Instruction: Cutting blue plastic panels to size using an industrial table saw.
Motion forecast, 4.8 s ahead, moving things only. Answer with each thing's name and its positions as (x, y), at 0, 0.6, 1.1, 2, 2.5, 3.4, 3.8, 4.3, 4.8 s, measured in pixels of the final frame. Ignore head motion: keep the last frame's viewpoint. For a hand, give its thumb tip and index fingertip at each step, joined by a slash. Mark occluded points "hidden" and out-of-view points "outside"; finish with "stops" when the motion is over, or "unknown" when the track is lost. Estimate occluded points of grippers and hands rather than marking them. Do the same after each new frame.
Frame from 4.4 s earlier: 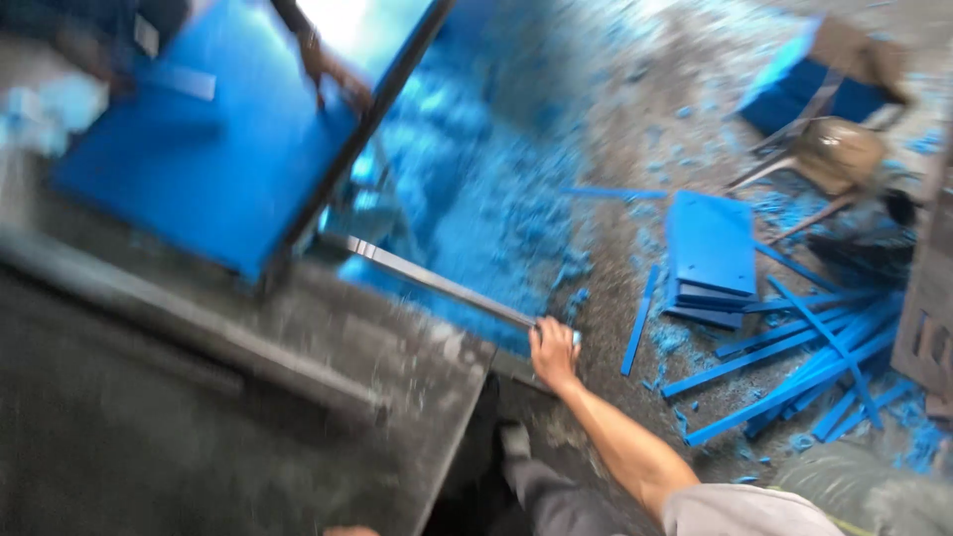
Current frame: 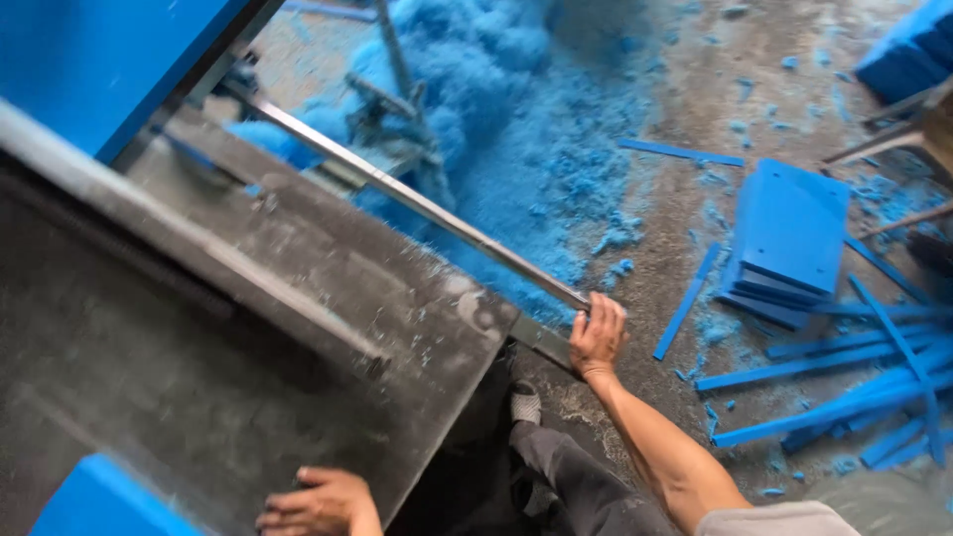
right hand: (581, 313)/(595, 292) (588, 307)/(601, 287) (587, 309)/(601, 287) (591, 311)/(604, 290) (591, 312)/(603, 289) (598, 310)/(609, 286) (600, 304)/(610, 279) (603, 306)/(613, 284) (422, 262)/(409, 252)

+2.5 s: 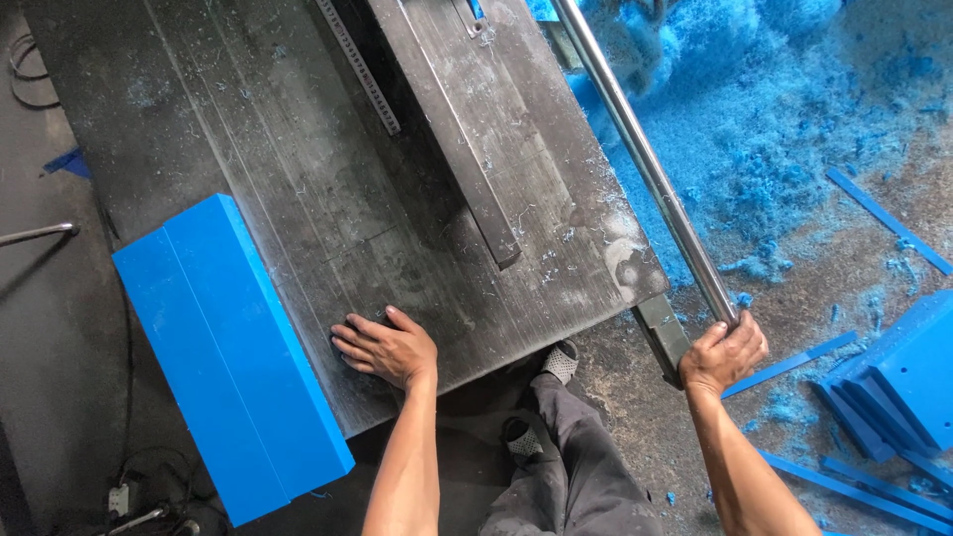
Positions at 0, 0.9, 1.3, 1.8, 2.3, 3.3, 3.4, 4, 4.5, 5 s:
narrow blue plastic strip: hidden outside outside outside outside (415, 19) (420, 32) (440, 68) (451, 95) (532, 216)
large blue plastic panel: outside outside outside outside outside outside outside (610, 2) (641, 30) (628, 73)
right hand: (716, 325)/(745, 312) (728, 328)/(756, 313) (734, 324)/(762, 307) (736, 328)/(762, 314) (613, 189)/(607, 172) (438, 88)/(428, 51) (443, 100)/(433, 63) (471, 149)/(455, 111) (511, 230)/(493, 190) (552, 319)/(576, 246)

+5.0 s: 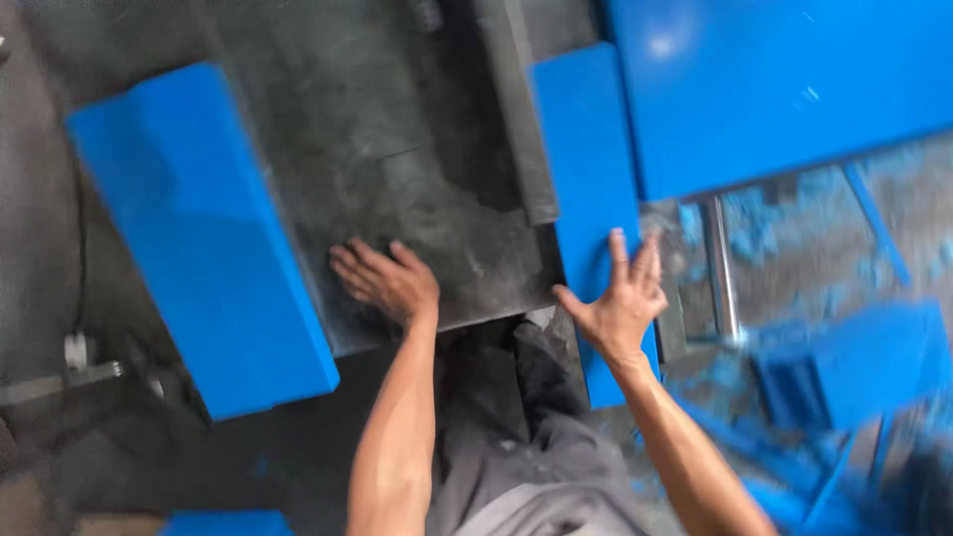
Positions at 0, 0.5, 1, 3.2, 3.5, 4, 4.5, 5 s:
narrow blue plastic strip: (599, 223) (526, 438) (88, 365) (284, 353) stops
left hand: (397, 241)/(353, 236) (352, 271)/(322, 250) (200, 278)/(185, 273) unknown
right hand: (560, 301)/(612, 244) (572, 483)/(621, 423) (325, 302)/(336, 246) (632, 268)/(621, 272) (635, 271)/(619, 276) (637, 264)/(623, 270) (638, 271)/(629, 272) (646, 271)/(634, 277)

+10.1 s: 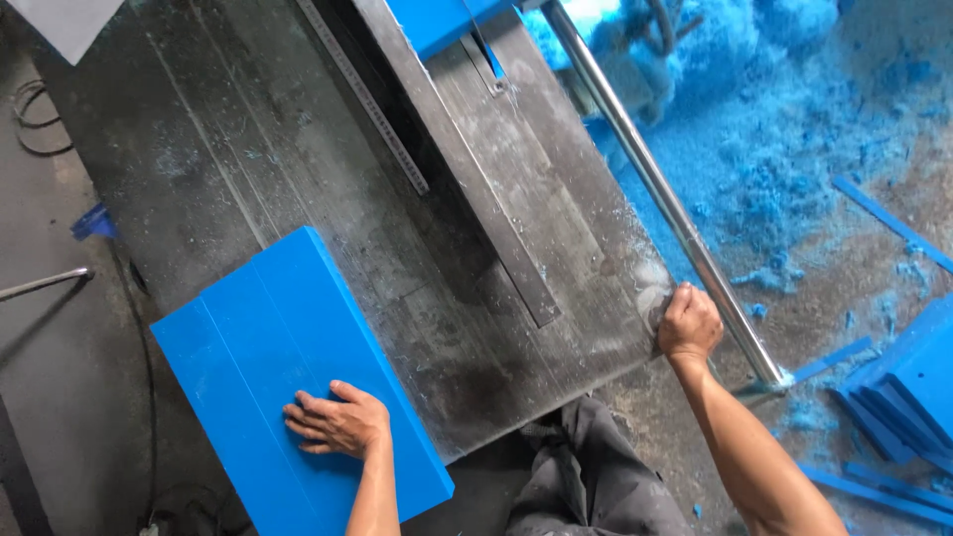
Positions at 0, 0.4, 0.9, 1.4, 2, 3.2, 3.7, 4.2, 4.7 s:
narrow blue plastic strip: (432, 22) (432, 22) (432, 22) (432, 22) (440, 52) (455, 78) (462, 101) (531, 200) (598, 318)
large blue plastic panel: (488, 7) (488, 7) (488, 7) (488, 7) outside (660, 33) (670, 67) (685, 95) (685, 95)
right hand: (686, 280)/(681, 287) (694, 273)/(688, 283) (694, 268)/(687, 278) (694, 265)/(689, 269) (456, 94)/(458, 56) (500, 190)/(490, 149) (519, 224)/(505, 182) (597, 360)/(590, 310) (629, 384)/(638, 309)

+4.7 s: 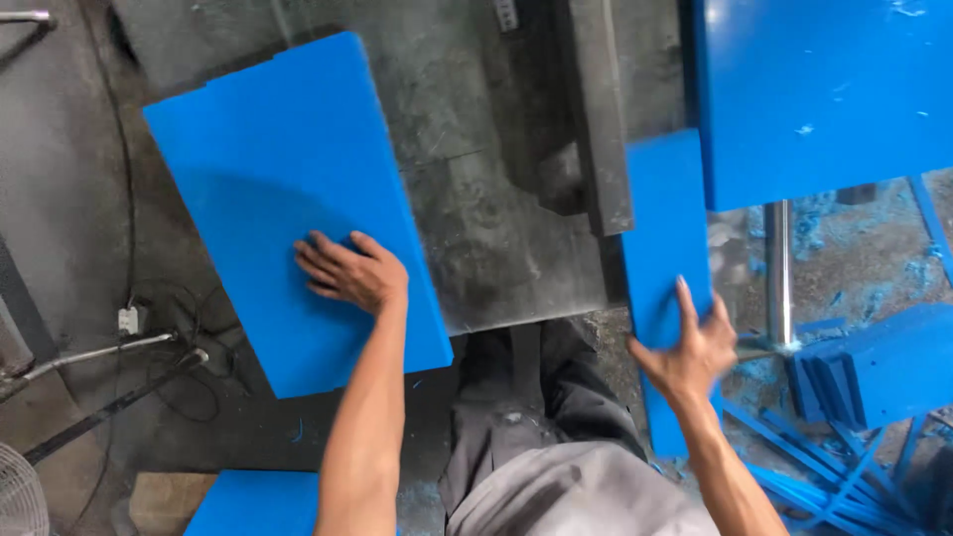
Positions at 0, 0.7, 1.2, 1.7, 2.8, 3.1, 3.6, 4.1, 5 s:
narrow blue plastic strip: (670, 290) (475, 252) (432, 200) (445, 192) (455, 212) stops
left hand: (353, 235)/(310, 234) (359, 229)/(317, 231) (363, 232)/(321, 232) (365, 232)/(322, 233) (360, 231)/(316, 231) (366, 236)/(320, 234) (375, 239)/(330, 234) stops
right hand: (632, 350)/(682, 289) (473, 298)/(502, 242) (439, 259)/(444, 208) (497, 351)/(523, 323) (649, 310)/(651, 297) (748, 257)/(759, 251) (750, 261)/(765, 255) stops

